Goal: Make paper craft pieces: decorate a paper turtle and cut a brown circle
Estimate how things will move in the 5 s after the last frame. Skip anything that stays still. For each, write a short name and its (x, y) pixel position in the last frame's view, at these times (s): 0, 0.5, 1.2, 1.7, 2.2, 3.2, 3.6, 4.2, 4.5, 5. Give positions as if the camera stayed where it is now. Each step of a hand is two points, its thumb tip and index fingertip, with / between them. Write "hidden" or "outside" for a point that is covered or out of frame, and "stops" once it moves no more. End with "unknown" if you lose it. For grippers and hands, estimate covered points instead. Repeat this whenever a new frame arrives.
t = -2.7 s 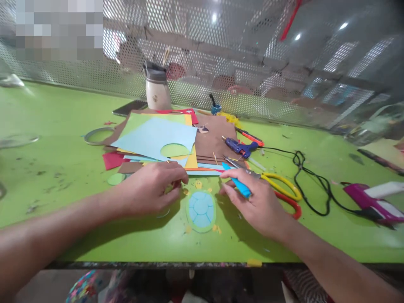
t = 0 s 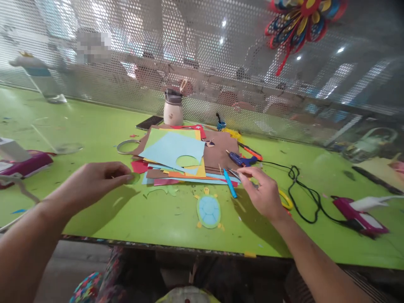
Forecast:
small green paper circle: (134, 178) (204, 187) (201, 184) (198, 182) (198, 187) (202, 190) (195, 207) (194, 210) stops
dark blue hot glue gun: (241, 159) (241, 159) (241, 159) (241, 159) (273, 134) (240, 198) stops
left hand: (137, 175)/(131, 182) (205, 188)/(206, 190) (198, 176)/(192, 181) (201, 179)/(198, 182) (197, 184)/(197, 187) (202, 188)/(200, 188) (195, 200)/(202, 205) (194, 203)/(200, 214) stops
right hand: (242, 176)/(238, 173) (267, 180)/(264, 180) (267, 173)/(267, 174) (238, 162)/(237, 157) (269, 142)/(259, 143) (248, 210)/(241, 209) (246, 211)/(238, 208) (245, 210)/(240, 211) (244, 210)/(240, 211) (244, 210)/(244, 215)

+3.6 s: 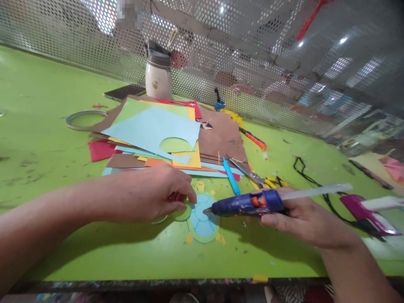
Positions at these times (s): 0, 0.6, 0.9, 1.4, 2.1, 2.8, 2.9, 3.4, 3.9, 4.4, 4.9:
small green paper circle: (182, 212) (181, 217) (180, 217) (180, 216) (180, 217) (180, 217) (180, 216) (180, 217) (180, 216) (195, 206) (201, 208)
dark blue hot glue gun: (249, 204) (247, 203) (246, 203) (246, 203) (246, 201) (248, 204) (247, 204) (247, 203) (261, 203) (290, 179) (303, 170)
left hand: (182, 203)/(192, 208) (180, 207)/(188, 221) (179, 207)/(190, 220) (180, 206)/(190, 221) (179, 206)/(189, 221) (179, 206)/(188, 222) (177, 207)/(187, 223) (178, 205)/(187, 220) (179, 206)/(187, 221) (195, 202)/(191, 205) (204, 201)/(200, 205)
right hand: (257, 221)/(243, 215) (256, 220)/(246, 218) (254, 219)/(245, 217) (255, 219)/(249, 221) (254, 217)/(249, 220) (255, 221)/(241, 214) (254, 220)/(241, 213) (255, 219)/(247, 219) (267, 218)/(256, 219) (291, 193)/(276, 200) (298, 181)/(281, 184)

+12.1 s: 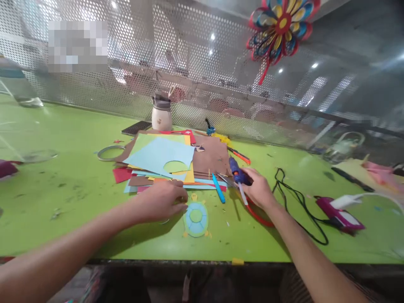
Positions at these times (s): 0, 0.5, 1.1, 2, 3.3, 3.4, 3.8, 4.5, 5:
blue and green paper turtle: (196, 218) (196, 218) (196, 218) (195, 220) (197, 201) (197, 202) (195, 195) (183, 177) (154, 173)
small green paper circle: (196, 215) (196, 215) (196, 215) (195, 217) (197, 199) (197, 200) (195, 194) (183, 176) (154, 171)
dark blue hot glue gun: (237, 173) (225, 169) stops
left hand: (183, 204)/(183, 206) (185, 205)/(184, 205) (183, 203)/(185, 207) (187, 204)/(186, 207) (195, 193)/(187, 198) (195, 194)/(187, 199) (192, 189)/(185, 193) (180, 172)/(173, 175) unknown
right hand: (236, 181)/(236, 170) (226, 171)/(226, 167) (195, 226)/(199, 209) (198, 210)/(198, 202) (208, 180)/(203, 185) (207, 181)/(204, 185) (225, 178)/(220, 179) (220, 179)/(219, 183) (209, 194)/(206, 188)

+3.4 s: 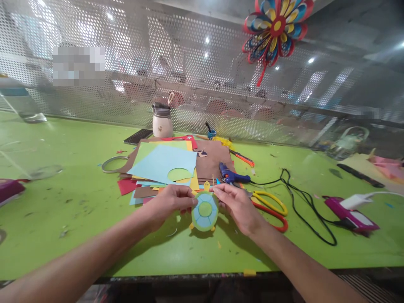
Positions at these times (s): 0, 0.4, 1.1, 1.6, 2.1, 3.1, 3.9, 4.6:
blue and green paper turtle: (205, 211) (203, 205) (189, 187) (159, 183) (134, 180) (156, 222) (155, 225) hidden
small green paper circle: (205, 209) (203, 203) (189, 185) (160, 181) (134, 178) (157, 220) (156, 222) hidden
small yellow tape piece: (249, 273) (249, 273) (249, 273) (249, 273) (249, 273) (249, 273) (254, 265) (221, 209)
left hand: (202, 203)/(194, 209) (199, 198)/(192, 203) (185, 181)/(179, 184) unknown
right hand: (214, 189)/(210, 193) (231, 185)/(227, 186) (227, 186)/(225, 190) (217, 202)/(212, 196) (255, 172)/(259, 186) (257, 274)/(254, 271) (254, 259)/(261, 269) (221, 194)/(221, 201)

